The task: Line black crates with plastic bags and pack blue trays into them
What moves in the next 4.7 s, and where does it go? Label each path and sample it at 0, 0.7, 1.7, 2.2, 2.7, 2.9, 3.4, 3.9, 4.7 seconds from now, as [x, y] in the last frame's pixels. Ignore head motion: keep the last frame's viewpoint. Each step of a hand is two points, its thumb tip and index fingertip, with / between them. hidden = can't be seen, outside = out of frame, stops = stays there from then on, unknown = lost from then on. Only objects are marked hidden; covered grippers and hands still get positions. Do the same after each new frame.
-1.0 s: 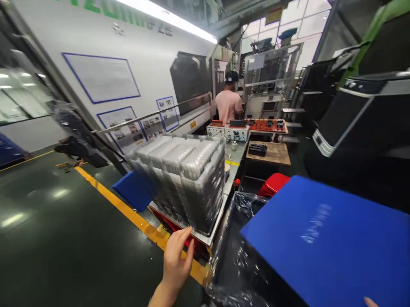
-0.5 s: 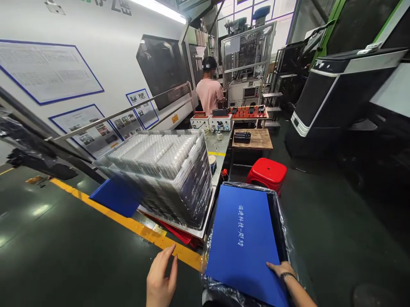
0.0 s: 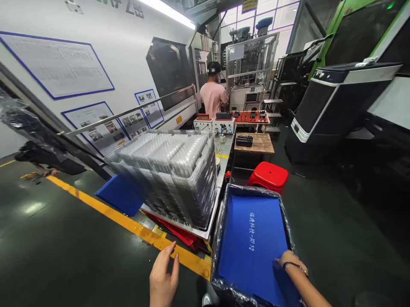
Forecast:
clear molded plastic tray: [167, 150] [166, 152] hidden hidden [260, 248] [252, 247] [252, 242] [253, 242] [251, 250]
left hand: [176, 257]/[177, 245] [190, 216]/[191, 204] [197, 190]/[188, 179] [214, 234]/[210, 220] [231, 248]/[228, 238] [219, 246]/[218, 241] [227, 252]/[223, 239] [235, 226]/[232, 212] [232, 239]/[231, 224]
right hand: [275, 255]/[279, 256] [189, 179]/[195, 186] unknown

